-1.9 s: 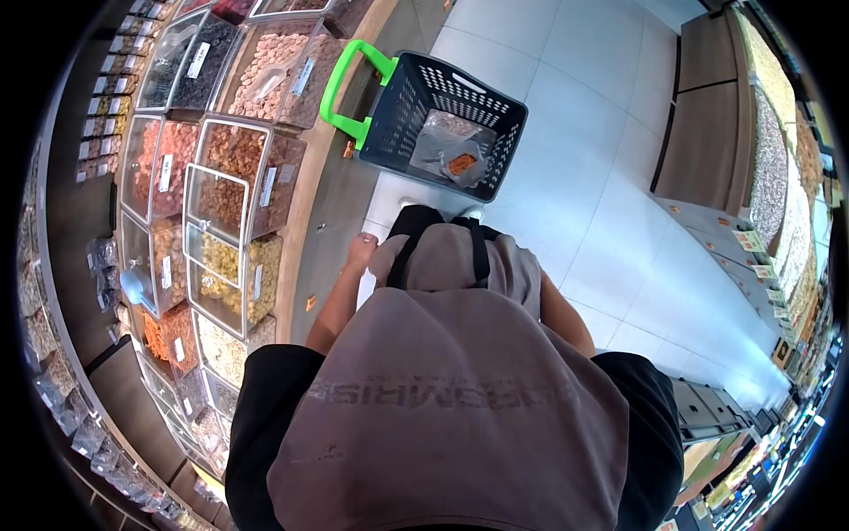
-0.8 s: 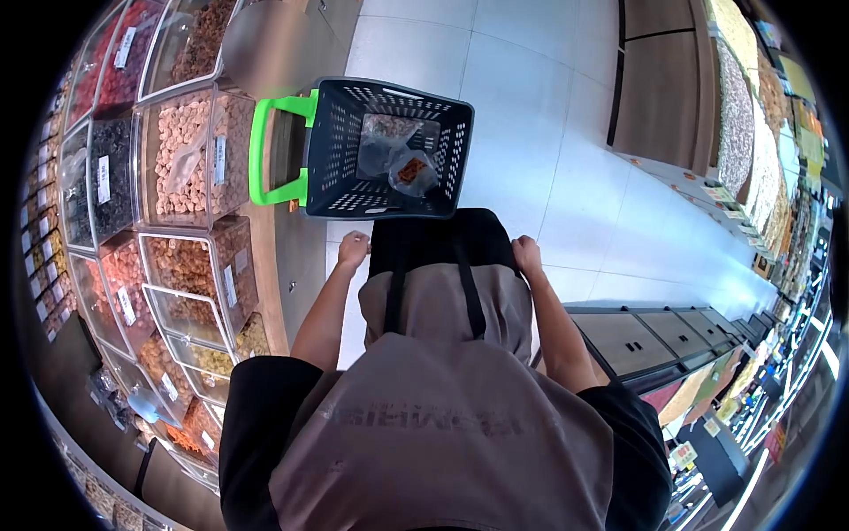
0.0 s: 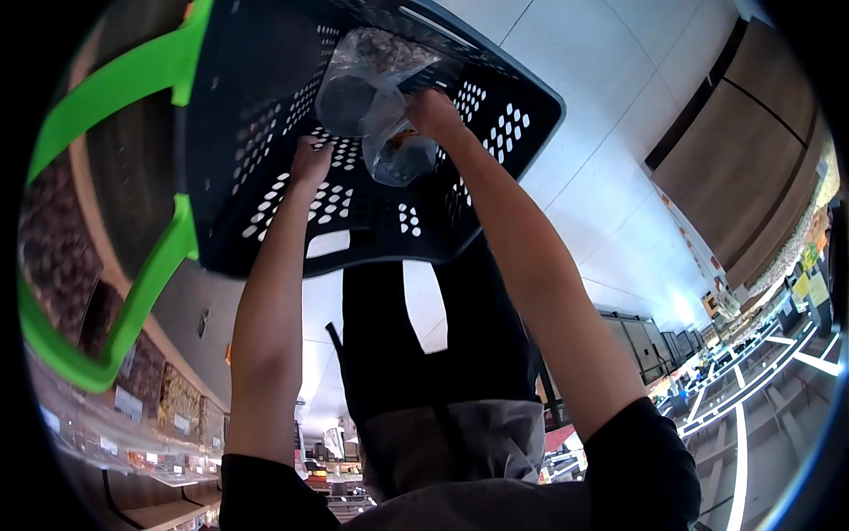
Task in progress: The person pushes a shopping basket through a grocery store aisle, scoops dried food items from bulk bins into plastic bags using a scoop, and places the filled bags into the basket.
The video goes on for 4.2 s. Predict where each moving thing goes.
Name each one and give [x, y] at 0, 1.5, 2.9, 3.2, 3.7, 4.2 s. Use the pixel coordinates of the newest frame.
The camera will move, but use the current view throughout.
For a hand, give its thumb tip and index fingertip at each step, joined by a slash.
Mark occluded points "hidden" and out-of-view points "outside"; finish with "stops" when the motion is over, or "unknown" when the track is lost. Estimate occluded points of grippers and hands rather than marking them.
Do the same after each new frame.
clear plastic bag for pale pink snacks: [371, 77] [388, 97] outside outside outside outside
left hand: [328, 144]/[316, 143] [358, 119]/[357, 138] outside outside outside outside
right hand: [409, 112]/[414, 99] [429, 106]/[426, 116] outside outside/[428, 517] outside outside

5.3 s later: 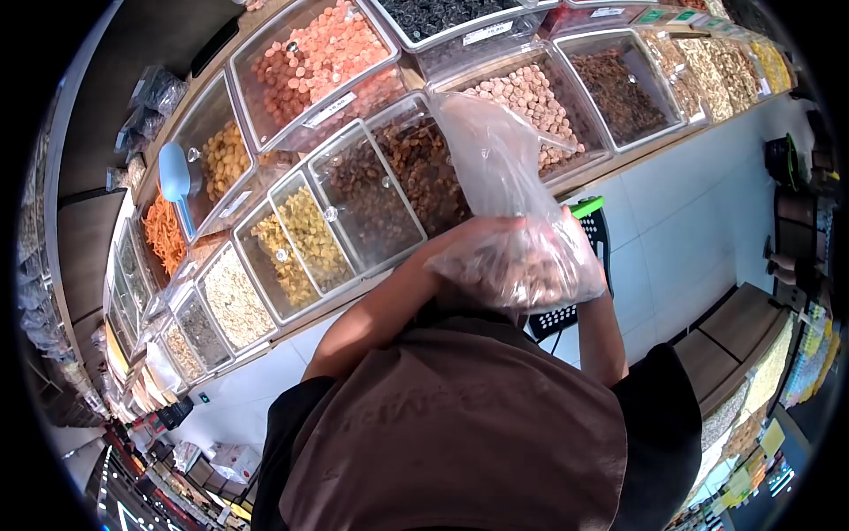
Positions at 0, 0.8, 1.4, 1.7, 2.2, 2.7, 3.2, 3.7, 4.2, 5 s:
clear plastic bag for pale pink snacks: [511, 219] [502, 142] [504, 144] [494, 146] [514, 137] [550, 104] [332, 231] [287, 248] [265, 278] [271, 274]
clear bin lid with white rim: [345, 207] [345, 207] [345, 207] [345, 207] [345, 207] [345, 207] [345, 207] [345, 207] [345, 207] [448, 179]
left hand: [527, 220]/[546, 239] [480, 138]/[482, 136] [472, 170]/[467, 155] [458, 174]/[448, 155] [449, 116]/[449, 98] [415, 68]/[425, 50] [259, 360]/[263, 353] [275, 332]/[276, 327] [260, 333]/[260, 336] [355, 247]/[325, 235]
right hand: [559, 207]/[525, 225] [543, 157]/[512, 158] [578, 154]/[541, 146] [546, 172]/[542, 168] [607, 139]/[602, 131] [695, 125]/[694, 108] [506, 170]/[503, 159] [451, 166]/[454, 158] [426, 190]/[431, 185] [520, 183]/[510, 182]

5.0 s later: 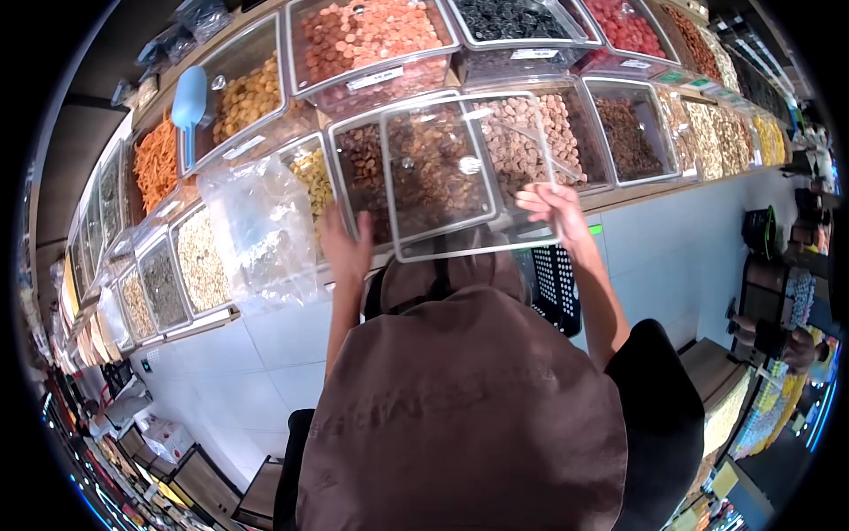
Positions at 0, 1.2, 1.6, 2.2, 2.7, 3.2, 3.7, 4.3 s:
clear plastic bag for pale pink snacks: [260, 232] [260, 232] [260, 232] [260, 232] [260, 232] [259, 229] [312, 173] [404, 154]
clear bin lid with white rim: [470, 173] [559, 136] [563, 140] [547, 134] [541, 139] stops
left hand: [366, 215]/[338, 197] [501, 216]/[517, 179] [502, 214]/[516, 175] [502, 215]/[514, 175] [502, 216]/[513, 175] [313, 212]/[281, 195] [352, 202]/[343, 169] [431, 219]/[426, 182]
right hand: [541, 187]/[530, 186] [622, 146]/[611, 145] [626, 156]/[616, 155] [606, 137]/[598, 139] [572, 140]/[588, 125] [527, 173]/[549, 149] [527, 169]/[548, 148] [582, 210]/[610, 218]

